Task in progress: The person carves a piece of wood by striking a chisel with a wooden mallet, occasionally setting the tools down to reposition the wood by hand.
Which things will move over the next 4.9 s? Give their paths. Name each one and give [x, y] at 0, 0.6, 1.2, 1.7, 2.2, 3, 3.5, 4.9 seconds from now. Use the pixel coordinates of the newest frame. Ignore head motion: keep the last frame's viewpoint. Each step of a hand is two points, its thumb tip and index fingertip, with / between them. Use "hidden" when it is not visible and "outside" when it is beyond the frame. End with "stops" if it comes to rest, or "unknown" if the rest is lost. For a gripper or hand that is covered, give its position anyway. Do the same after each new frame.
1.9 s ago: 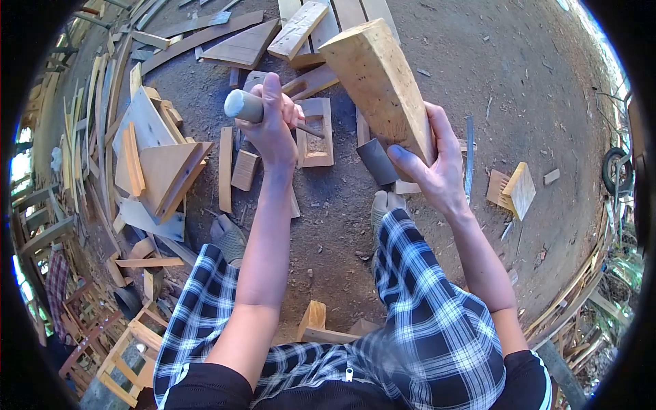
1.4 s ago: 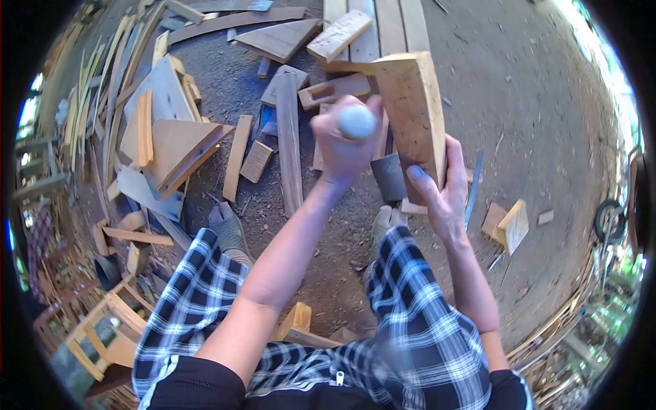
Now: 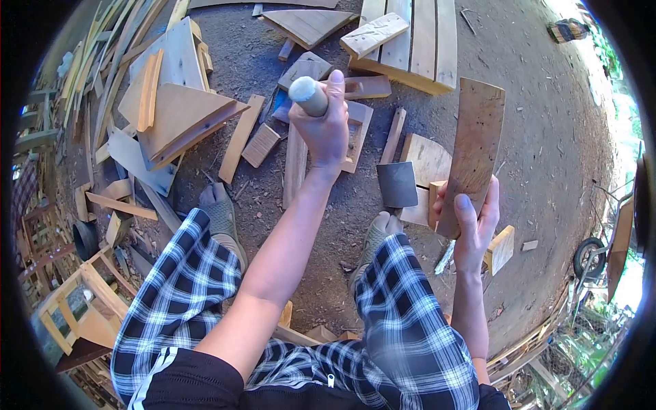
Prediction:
chisel with pale round handle: [313, 100] [327, 108] [353, 113] [343, 112] [331, 104] [330, 116] hidden [319, 109]
long wooden mallet block: [472, 154] [459, 148] [496, 127] [488, 152] [468, 149] [457, 141] [398, 129] [452, 145]
left hand: [337, 74]/[333, 100] [352, 87]/[347, 108] [381, 96]/[375, 120] [369, 93]/[364, 110] [358, 83]/[352, 106] [361, 89]/[353, 115] [389, 137]/[369, 113] [349, 80]/[339, 103]
right hand: [461, 192]/[468, 171] [450, 194]/[461, 163] [481, 189]/[483, 147] [481, 191]/[480, 173] [463, 189]/[469, 165] [453, 187]/[463, 158] [404, 202]/[440, 145] [447, 186]/[464, 159]

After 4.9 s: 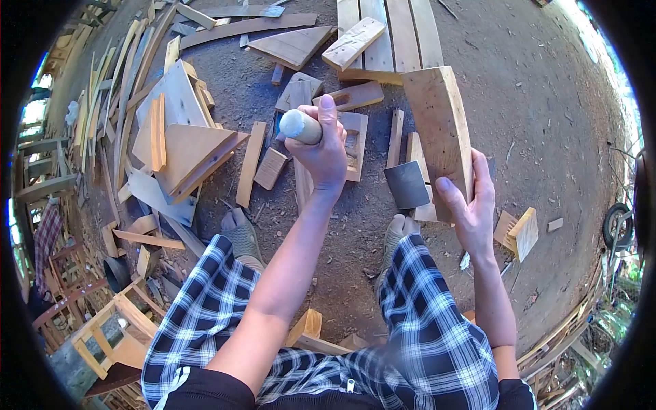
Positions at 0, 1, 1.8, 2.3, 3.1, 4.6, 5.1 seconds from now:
chisel with pale round handle: [305, 129] hidden [310, 141] [316, 109] [328, 131] [329, 268] hidden
long wooden mallet block: [441, 138] [374, 117] [428, 131] [428, 128] [429, 135] [467, 188] [483, 218]
left hand: [327, 97]/[323, 120] [357, 131]/[345, 118] [321, 108]/[323, 131] [335, 71]/[332, 97] [351, 102]/[352, 123] [374, 252]/[355, 249] unknown
right hand: [440, 181]/[458, 149] [394, 188]/[414, 121] [433, 180]/[452, 150] [433, 177]/[449, 149] [434, 177]/[451, 151] [455, 213]/[485, 196] [473, 239]/[495, 221]

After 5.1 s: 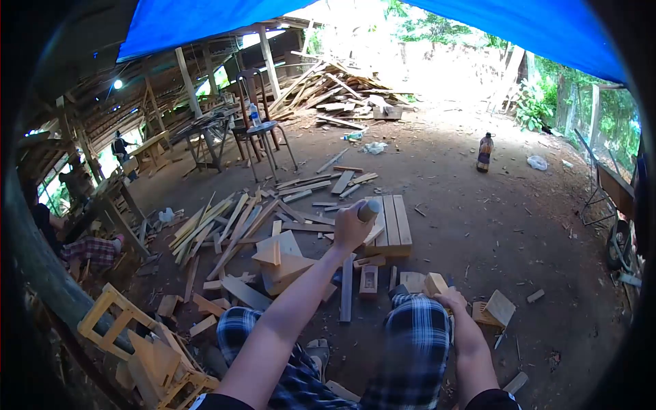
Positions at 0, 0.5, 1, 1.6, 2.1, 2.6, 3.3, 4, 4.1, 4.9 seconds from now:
chisel with pale round handle: [366, 212] [371, 241] [358, 281] [359, 264] [359, 251] [382, 256] [374, 254] [355, 249] [356, 249] [363, 289]
long wooden mallet block: [438, 287] [432, 287] [431, 289] [432, 289] [431, 288] [406, 226] [403, 238] [419, 262] [428, 262] [413, 272]
left hand: [376, 212]/[369, 208] [379, 242]/[374, 237] [368, 285]/[354, 273] [369, 263]/[364, 266] [366, 242]/[367, 252] [386, 250]/[383, 255] [378, 248]/[375, 255] [363, 243]/[362, 249] [364, 245]/[363, 249] [376, 289]/[357, 275]
right hand: [435, 297]/[450, 291] [428, 302]/[445, 291] [431, 303]/[444, 293] [430, 304]/[443, 292] [430, 303]/[443, 292] [404, 247]/[414, 240] [400, 259]/[408, 250] [416, 275]/[428, 271] [424, 276]/[437, 272] [419, 283]/[424, 267]

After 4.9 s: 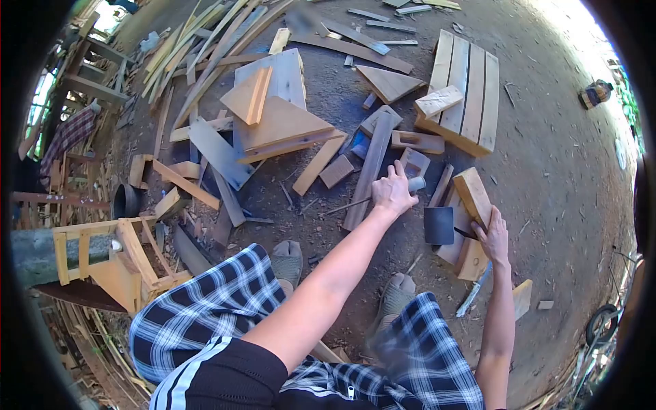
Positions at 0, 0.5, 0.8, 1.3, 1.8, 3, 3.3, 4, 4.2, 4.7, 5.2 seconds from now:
chisel with pale round handle: [395, 191] [392, 188] [393, 182] [366, 163] [393, 172] [380, 182] [380, 180] [392, 149] [394, 156] [411, 199] [413, 199]
long wooden mallet block: [475, 199] [475, 204] [475, 204] [475, 204] [475, 204] [471, 217] [472, 217] [475, 218] [473, 216] [471, 231] [471, 230]
wood block with carved rectangular hollow: [413, 166] [413, 166] [410, 170] [382, 160] [400, 162] [405, 188] [405, 194] stops
short thick wood block: [472, 260] [474, 256] [473, 258] [439, 222] [409, 196] stops
left hand: [415, 199]/[394, 161] [413, 197]/[394, 169] [410, 195]/[392, 170] [383, 175]/[367, 165] [401, 188]/[382, 161] [392, 191]/[381, 179] [395, 186]/[377, 178] [416, 143]/[407, 157] [417, 152]/[412, 159] [438, 190]/[424, 200] [440, 190]/[427, 202]
right hand: [474, 222]/[492, 201] [461, 262]/[493, 257] [461, 265]/[492, 257] [430, 244]/[459, 211] [403, 221]/[420, 189] [464, 236]/[490, 216] [465, 239]/[488, 217] [465, 238]/[491, 218] [466, 238]/[492, 218] [461, 249]/[490, 230] [462, 248]/[491, 230]

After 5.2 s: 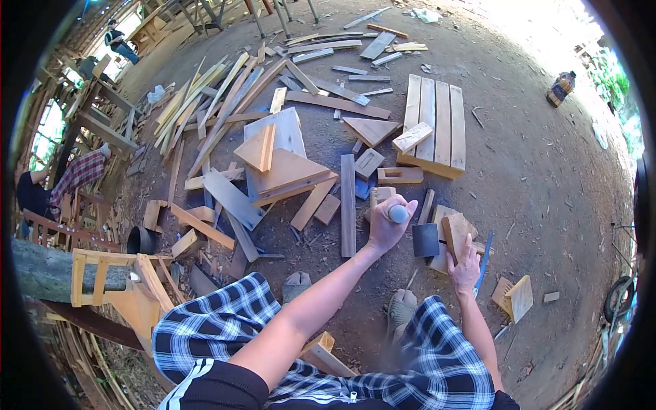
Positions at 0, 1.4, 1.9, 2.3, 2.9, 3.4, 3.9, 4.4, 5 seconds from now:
chisel with pale round handle: [396, 213] [396, 192] [378, 186] [390, 185] [412, 204] [366, 180] [380, 183] [414, 199] [379, 178]
long wooden mallet block: [456, 239] [456, 237] [456, 237] [466, 198] [427, 185] [450, 206] [441, 206] [473, 190] [455, 204]
left hand: [415, 203]/[407, 214] [417, 187]/[408, 199] [399, 176]/[394, 191] [410, 179]/[404, 192] [432, 197]/[420, 204] [382, 164]/[376, 178] [399, 173]/[394, 187] [428, 202]/[420, 198] [399, 169]/[393, 181]
right hand: [451, 255]/[472, 234] [449, 252]/[470, 235] [449, 253]/[470, 237] [457, 210]/[474, 193] [433, 217]/[453, 172] [444, 226]/[467, 201] [438, 226]/[459, 201] [451, 207]/[474, 170] [451, 220]/[469, 198]

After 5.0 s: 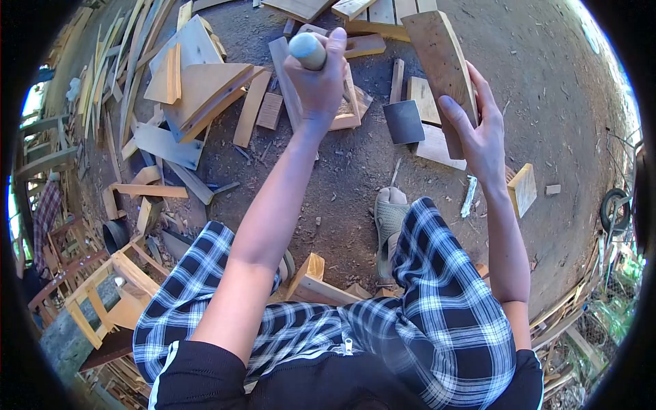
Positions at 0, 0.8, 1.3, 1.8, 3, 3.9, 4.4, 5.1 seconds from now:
chisel with pale round handle: [311, 53] [335, 57] [312, 58] [290, 61] [270, 75] [306, 79] [325, 80] [315, 85]
long wooden mallet block: [444, 77] [472, 42] [364, 43] [433, 60] [439, 43] [409, 44] [409, 29] [399, 57]
left hand: [339, 33]/[334, 53] [363, 42]/[356, 60] [384, 61]/[374, 65] [309, 35]/[310, 51] [282, 41]/[285, 58] [329, 51]/[325, 69] [349, 51]/[346, 71] [335, 66]/[330, 74]
right hand: [443, 102]/[464, 68] [461, 74]/[481, 20] [394, 98]/[408, 16] [435, 95]/[459, 51] [439, 83]/[464, 33] [415, 95]/[448, 26] [418, 104]/[466, 15] [411, 116]/[441, 38]

